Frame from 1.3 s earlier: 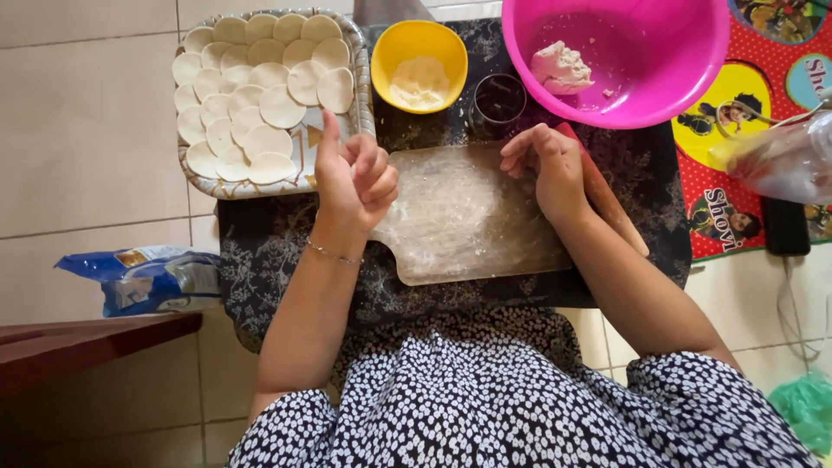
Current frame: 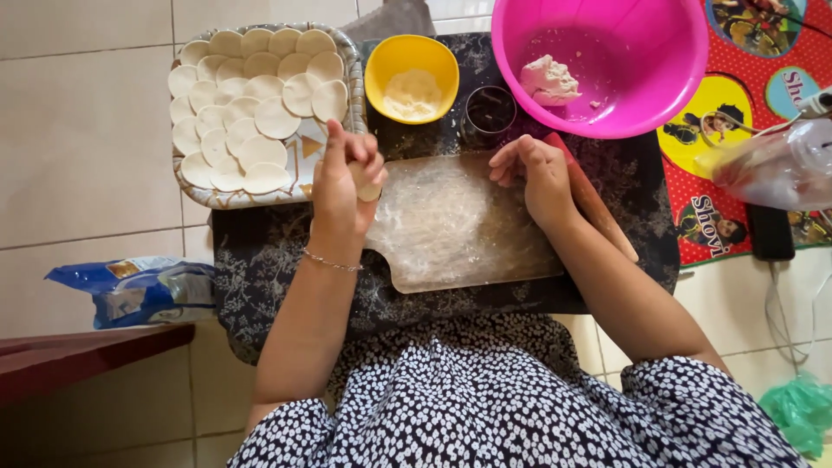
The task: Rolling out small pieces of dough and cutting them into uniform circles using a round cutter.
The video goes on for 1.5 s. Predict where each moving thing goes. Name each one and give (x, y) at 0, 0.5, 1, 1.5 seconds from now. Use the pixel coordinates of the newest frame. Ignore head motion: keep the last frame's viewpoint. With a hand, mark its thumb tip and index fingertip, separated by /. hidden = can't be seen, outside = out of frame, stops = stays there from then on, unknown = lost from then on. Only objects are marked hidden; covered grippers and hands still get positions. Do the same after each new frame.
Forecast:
small piece of dough: (365, 182) (376, 185) (386, 189) (397, 192)
left hand: (323, 117)/(357, 158) (281, 129)/(328, 170) (267, 135)/(325, 177) (368, 129)/(421, 113)
right hand: (527, 136)/(494, 160) (527, 132)/(493, 157) (529, 130)/(492, 157) (483, 177)/(482, 177)

